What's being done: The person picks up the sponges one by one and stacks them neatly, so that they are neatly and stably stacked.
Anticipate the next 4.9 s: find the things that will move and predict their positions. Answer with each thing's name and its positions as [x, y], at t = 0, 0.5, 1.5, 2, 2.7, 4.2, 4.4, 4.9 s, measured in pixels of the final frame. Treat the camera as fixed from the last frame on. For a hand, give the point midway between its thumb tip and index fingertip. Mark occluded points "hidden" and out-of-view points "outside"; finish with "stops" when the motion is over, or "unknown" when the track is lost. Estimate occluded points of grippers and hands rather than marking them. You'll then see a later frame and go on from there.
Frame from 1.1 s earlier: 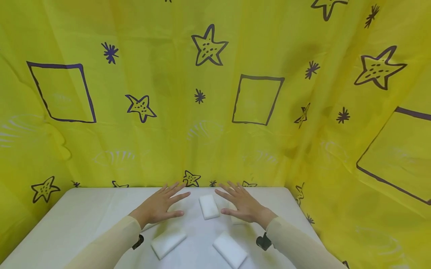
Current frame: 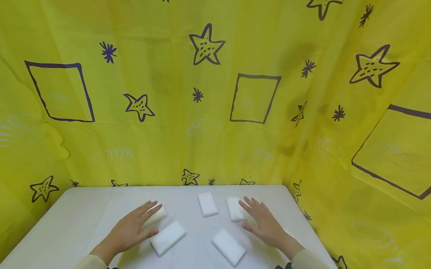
white sponge: [168, 238] [168, 238] [168, 238] [168, 238] [168, 237] [173, 236] [176, 237] [181, 238]
left hand: [162, 218] [160, 231] [162, 240] [164, 242] [167, 242] [172, 241] [174, 242] [179, 242]
right hand: [244, 213] [246, 225] [240, 240] [237, 246] [234, 250] stops

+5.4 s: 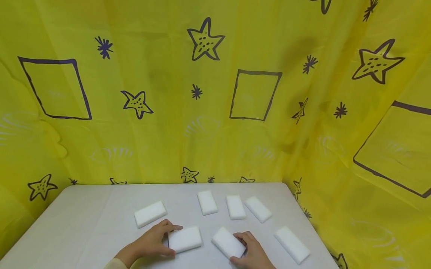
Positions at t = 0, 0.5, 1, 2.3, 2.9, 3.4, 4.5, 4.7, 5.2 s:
white sponge: [185, 239] [189, 243] [194, 244] [195, 244] [194, 245] [195, 244] [194, 247] [194, 249] [195, 251]
white sponge: [228, 244] [229, 243] [229, 242] [227, 242] [221, 234] [215, 230] [202, 231] [201, 234] [198, 237]
left hand: [183, 242] [186, 245] [191, 245] [190, 245] stops
right hand: [234, 249] [234, 249] [235, 248] [233, 247] [227, 237] [223, 233] [211, 234] [210, 235] [207, 237]

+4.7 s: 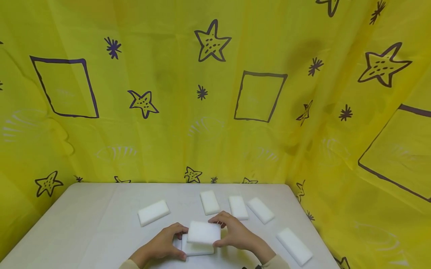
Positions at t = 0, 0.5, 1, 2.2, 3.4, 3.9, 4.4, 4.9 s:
white sponge: [204, 233] [201, 237] [200, 239] stops
right hand: [213, 235] [210, 237] [209, 239] stops

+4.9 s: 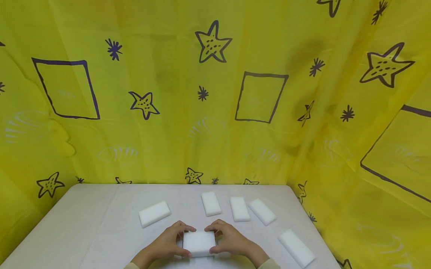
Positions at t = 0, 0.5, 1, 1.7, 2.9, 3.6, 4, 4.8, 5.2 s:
white sponge: [263, 211] [263, 211] [263, 211] [263, 211] [262, 209] [262, 209] [261, 207] [251, 208] [245, 211]
right hand: [209, 242] [226, 224] [251, 207] [269, 210] [268, 213] [269, 212] [266, 209] [257, 210] [250, 213]

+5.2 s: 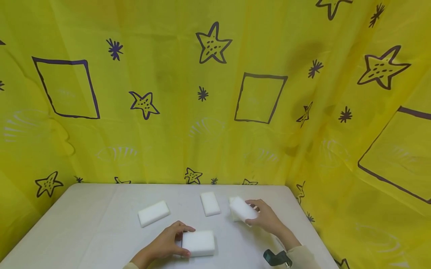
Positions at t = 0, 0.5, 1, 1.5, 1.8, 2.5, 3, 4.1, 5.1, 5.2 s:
white sponge: [244, 211] [236, 213] [230, 216] [224, 220] [219, 223] [208, 229] [204, 234] [199, 238] stops
right hand: [249, 213] [242, 216] [235, 219] [228, 221] [224, 226] [216, 232] [212, 236] [206, 240] stops

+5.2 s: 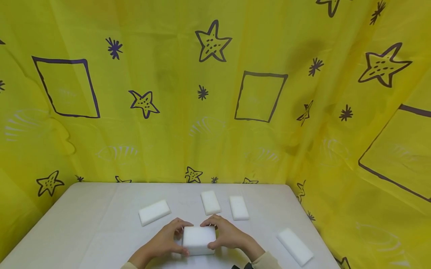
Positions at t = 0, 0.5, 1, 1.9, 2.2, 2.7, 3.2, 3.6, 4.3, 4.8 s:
right hand: [207, 238] [207, 238] [207, 238] [230, 201] [241, 200] [244, 207] stops

